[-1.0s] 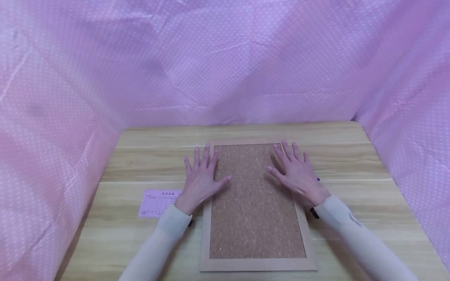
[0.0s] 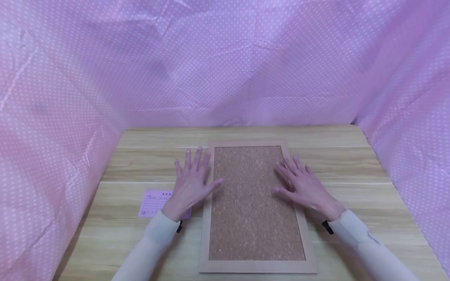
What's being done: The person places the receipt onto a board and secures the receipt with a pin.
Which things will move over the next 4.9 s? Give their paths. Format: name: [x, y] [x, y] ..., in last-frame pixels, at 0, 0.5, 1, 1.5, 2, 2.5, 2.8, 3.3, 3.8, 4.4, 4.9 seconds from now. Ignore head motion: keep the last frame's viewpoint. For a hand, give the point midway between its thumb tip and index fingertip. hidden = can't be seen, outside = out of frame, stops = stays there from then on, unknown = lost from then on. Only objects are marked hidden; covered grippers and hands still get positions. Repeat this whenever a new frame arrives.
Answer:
left hand: [213, 168] [198, 170] [179, 171] [163, 174] [151, 180] [144, 188] [143, 190] [145, 195] [144, 198] stops
right hand: [276, 178] [277, 185] [277, 188] unknown

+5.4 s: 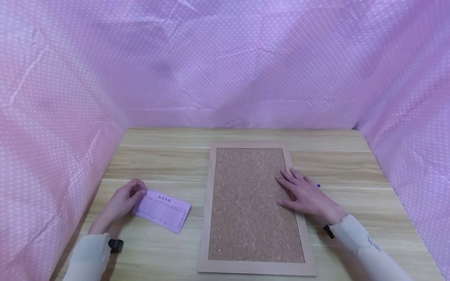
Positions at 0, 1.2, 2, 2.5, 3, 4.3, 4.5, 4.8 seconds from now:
pink paper receipt: [162, 210] [171, 198] [197, 188] [214, 184] [230, 186] [242, 182] [243, 181] [247, 176]
left hand: [140, 192] [151, 185] [175, 175] [194, 171] [209, 171] [215, 167] [217, 166] [218, 164]

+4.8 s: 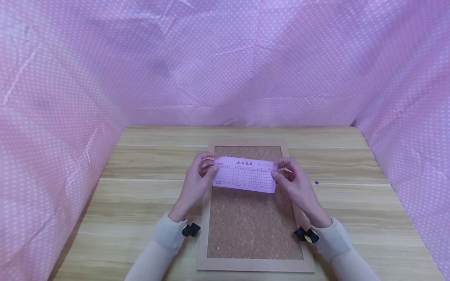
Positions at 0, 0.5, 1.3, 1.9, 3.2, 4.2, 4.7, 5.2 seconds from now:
left hand: [215, 163] [221, 170] [224, 170] [225, 171] [228, 175] [225, 177] stops

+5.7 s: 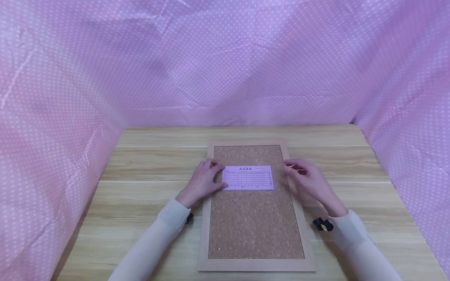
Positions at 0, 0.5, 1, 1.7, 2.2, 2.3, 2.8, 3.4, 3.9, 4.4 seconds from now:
small blue pushpin: [317, 181] [317, 181] [317, 181] [317, 181] [317, 181] [317, 181] [316, 180] [315, 180] [311, 176] [308, 173]
right hand: [285, 166] [304, 167] [316, 169] [321, 174] [318, 180] [317, 181] [318, 182] [317, 182] [315, 178] [309, 174]

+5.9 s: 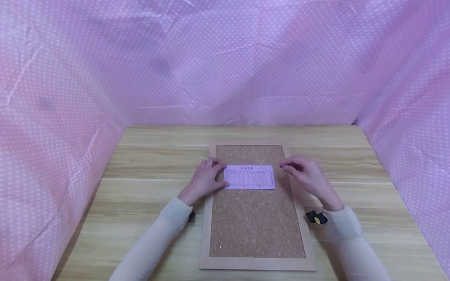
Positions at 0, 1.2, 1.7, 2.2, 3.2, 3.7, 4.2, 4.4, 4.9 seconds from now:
small blue pushpin: [281, 165] [258, 165] [252, 164] [249, 165] stops
right hand: [282, 167] [258, 165] [252, 166] [248, 166] stops

